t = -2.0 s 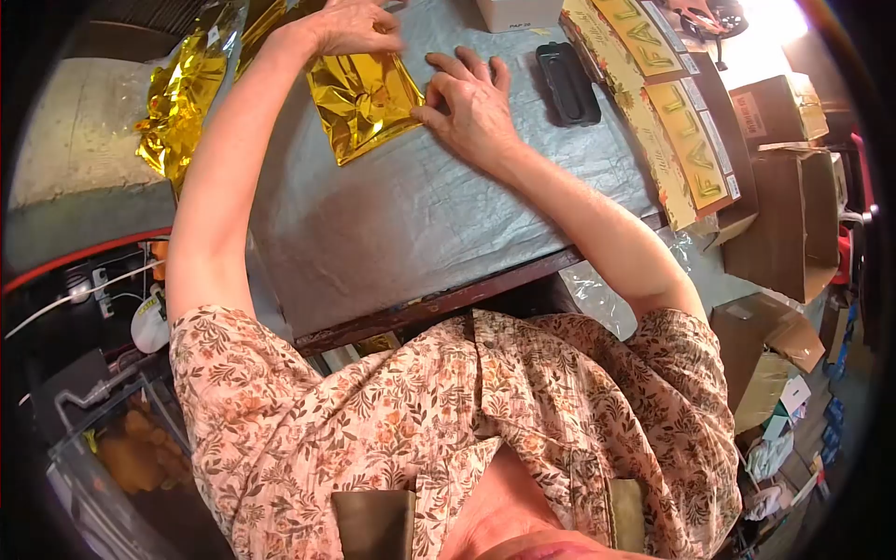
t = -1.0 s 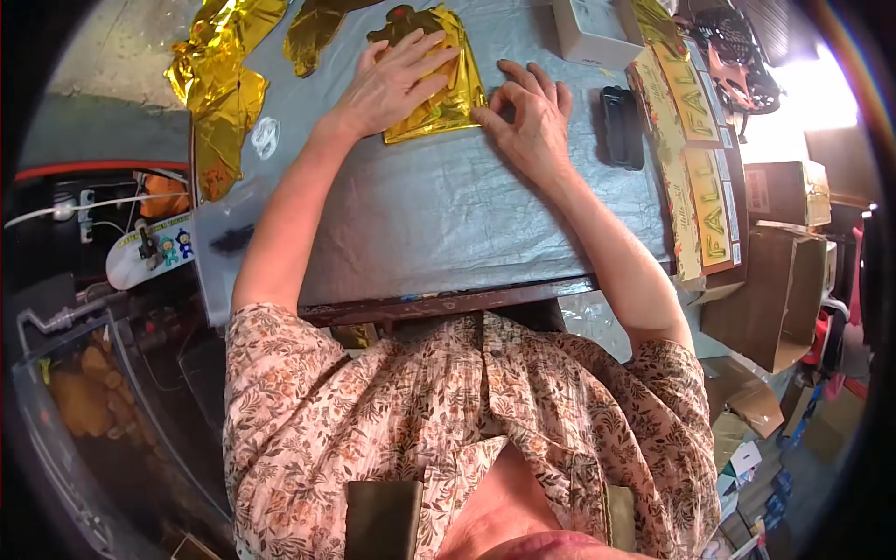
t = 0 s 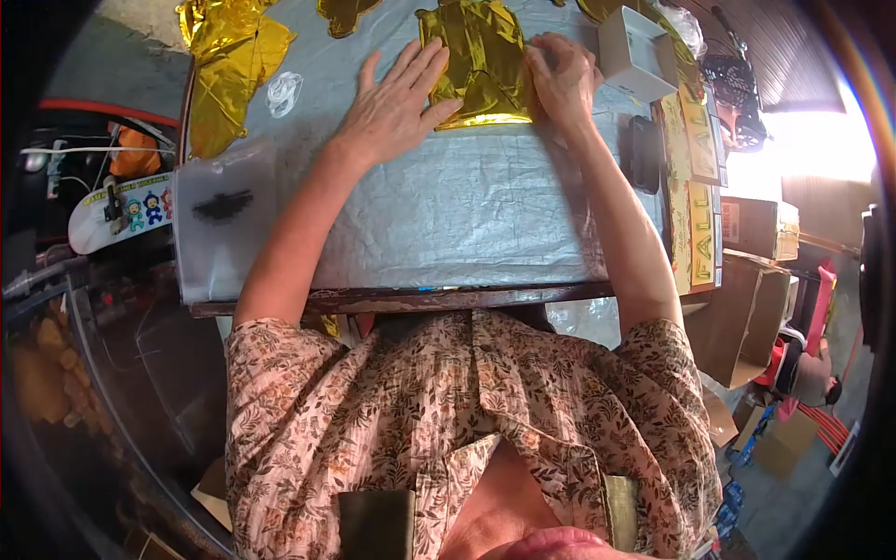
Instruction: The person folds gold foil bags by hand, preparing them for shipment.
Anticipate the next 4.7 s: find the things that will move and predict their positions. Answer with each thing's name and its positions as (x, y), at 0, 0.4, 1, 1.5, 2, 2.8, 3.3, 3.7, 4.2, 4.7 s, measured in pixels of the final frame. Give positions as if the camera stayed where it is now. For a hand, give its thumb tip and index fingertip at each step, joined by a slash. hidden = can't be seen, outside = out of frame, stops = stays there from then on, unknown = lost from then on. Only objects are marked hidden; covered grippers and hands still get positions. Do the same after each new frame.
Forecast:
gold foil bag: (476, 66) (478, 64) (474, 69) (470, 70) (466, 65) (478, 63) (485, 61) (480, 62) (480, 58) (505, 28)
left hand: (453, 105)/(440, 51) (457, 104)/(439, 46) (465, 95)/(456, 36) (452, 105)/(437, 45) (454, 118)/(424, 51) (475, 126)/(442, 50) unknown
right hand: (525, 52)/(530, 41) (517, 49)/(526, 45) (488, 69)/(507, 30) (495, 63)/(515, 31) (487, 67)/(507, 29) (508, 30)/(524, 29) (506, 37)/(529, 37) (511, 42)/(526, 39) (513, 22)/(510, 30) (576, 28)/(566, 23)

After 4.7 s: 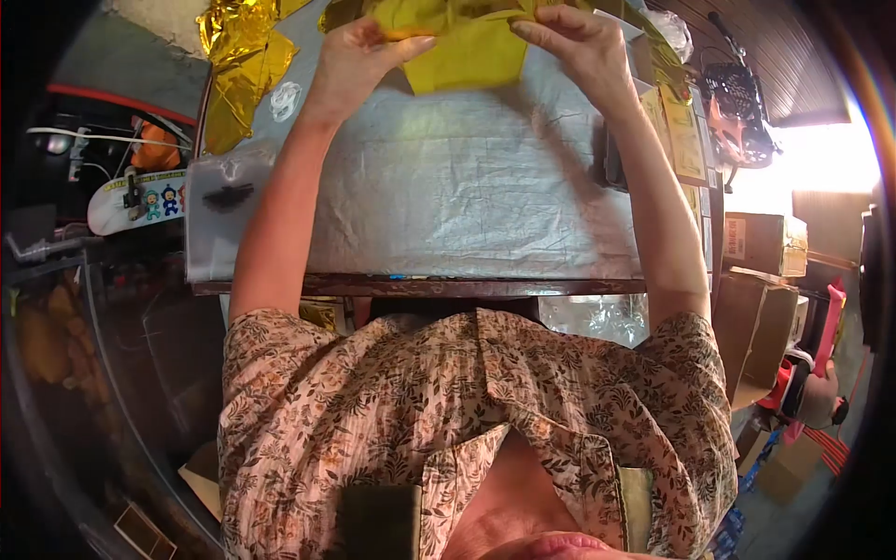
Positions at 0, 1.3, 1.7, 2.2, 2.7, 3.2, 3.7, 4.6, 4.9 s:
gold foil bag: (459, 36) (441, 168) (444, 165) (451, 169) (455, 170) (455, 173) (451, 177) (455, 167) (452, 174)
left hand: (419, 48)/(423, 31) (396, 179)/(384, 161) (382, 145)/(386, 137) (439, 134)/(455, 120) (466, 135)/(486, 120) (466, 142)/(486, 125) (467, 142)/(487, 124) (427, 88)/(444, 51) (432, 117)/(450, 83)
right hand: (521, 29)/(516, 26) (510, 176)/(490, 166) (521, 177)/(495, 161) (524, 179)/(495, 163) (519, 176)/(498, 160) (526, 182)/(494, 163) (478, 187)/(459, 188) (479, 123)/(480, 105) (466, 130)/(464, 116)

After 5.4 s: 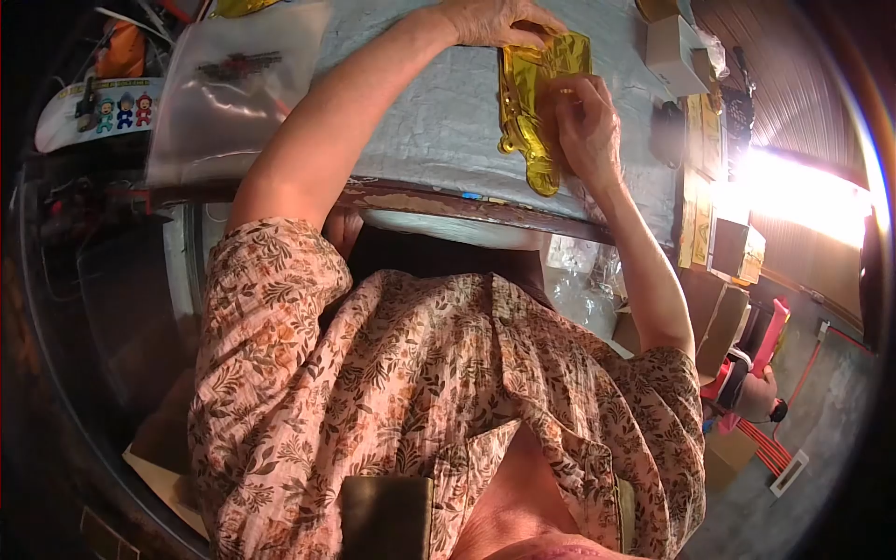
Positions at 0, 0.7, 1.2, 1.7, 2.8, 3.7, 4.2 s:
left hand: (545, 48)/(571, 35) (545, 27)/(554, 22) (544, 16)/(562, 8) (511, 51)/(529, 25) (517, 54)/(528, 28) (518, 57)/(528, 31) (504, 39)/(508, 22)
right hand: (559, 90)/(558, 78) (511, 78)/(525, 81) (520, 72)/(525, 77) (523, 76)/(524, 75) (532, 84)/(522, 79) (538, 89)/(518, 77) (541, 89)/(526, 68)

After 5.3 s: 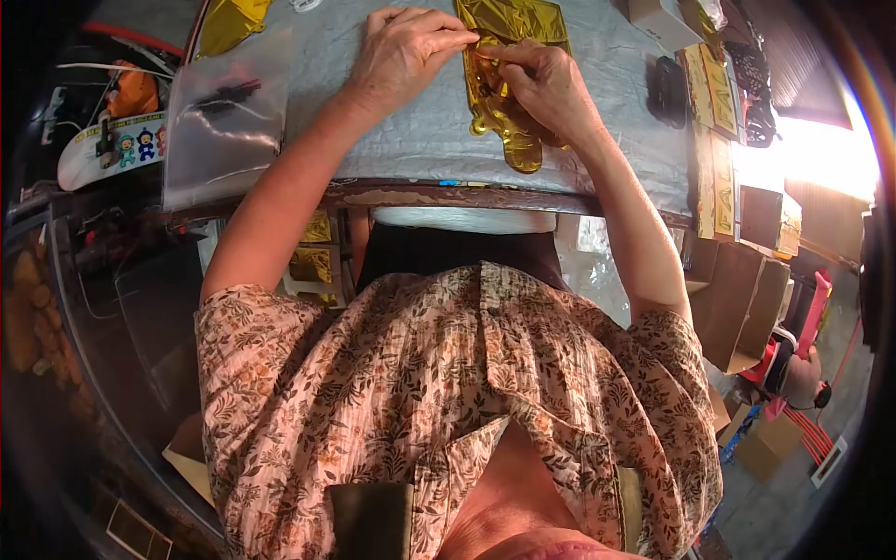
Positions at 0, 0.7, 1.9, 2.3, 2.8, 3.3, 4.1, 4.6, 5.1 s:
left hand: (459, 51)/(472, 39) (455, 53)/(478, 44) (454, 55)/(481, 43) (454, 55)/(477, 45) outside (502, 5)/outside (474, 41)/(471, 22) (479, 42)/(461, 23) (472, 36)/(455, 11)
right hand: (506, 66)/(484, 52) (509, 72)/(488, 58) (512, 97)/(478, 72) (511, 100)/(477, 67) (507, 101)/(477, 67) (503, 99)/(480, 67) (500, 103)/(482, 70) (502, 101)/(478, 70) (501, 99)/(477, 59)

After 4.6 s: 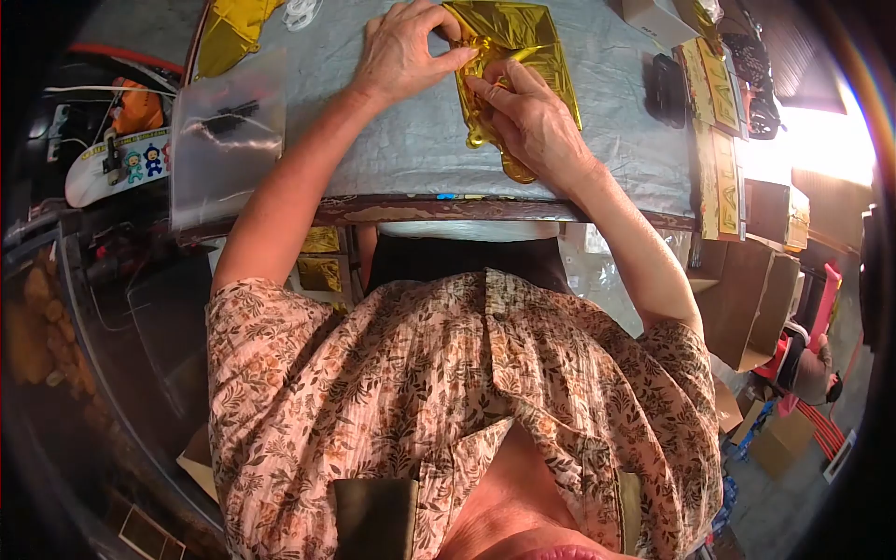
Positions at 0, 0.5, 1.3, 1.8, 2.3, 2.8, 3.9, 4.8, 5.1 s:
left hand: (470, 52)/(451, 34) (463, 47)/(444, 22) (518, 30)/(531, 25) (517, 44)/(537, 28) (518, 41)/(537, 27) (515, 43)/(533, 26) (460, 65)/(446, 66) (443, 90)/(444, 69) (449, 91)/(471, 75)
right hand: (495, 112)/(469, 82) (494, 110)/(467, 71) (488, 115)/(469, 76) (488, 118)/(469, 80) (567, 59)/(549, 35) (570, 76)/(546, 50) (568, 76)/(545, 53) (576, 79)/(549, 53) (577, 83)/(549, 53)

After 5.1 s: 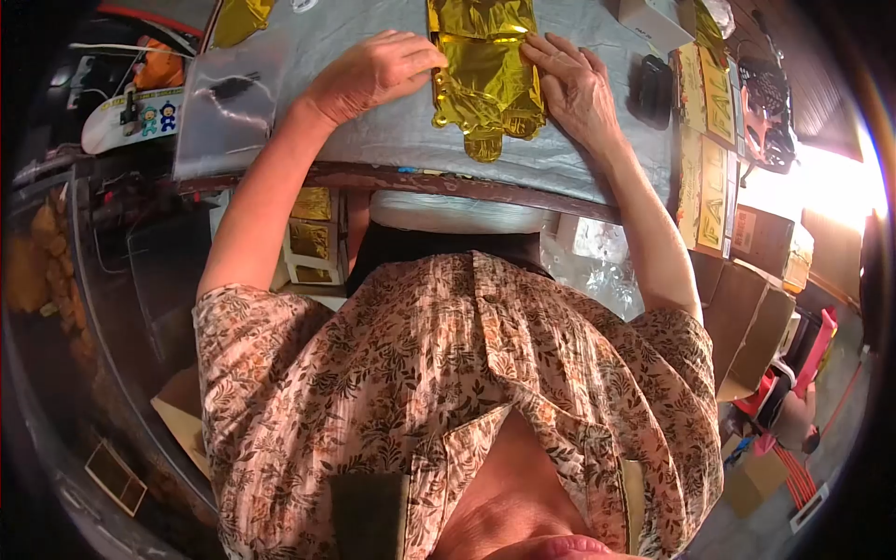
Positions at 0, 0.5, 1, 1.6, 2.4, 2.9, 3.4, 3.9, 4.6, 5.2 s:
gold foil bag: (486, 70) (486, 68) (487, 60) (482, 43) (478, 42) (481, 36) (479, 35) (477, 31) (487, 33) (493, 33)
left hand: (423, 75)/(442, 61) (439, 76)/(479, 69) (438, 76)/(480, 69) (444, 74)/(479, 52) (435, 75)/(438, 65) (438, 71)/(426, 65) (440, 63)/(415, 62) (424, 42)/(407, 24) (513, 42)/outside (513, 52)/outside
right hand: (554, 75)/(528, 45) (555, 75)/(527, 44) (564, 84)/(534, 45) (544, 91)/(537, 66) (541, 88)/(532, 73) (537, 82)/(531, 69) (527, 76)/(531, 72) (522, 72)/(535, 73) (527, 73)/(538, 72) (533, 63)/(549, 69)

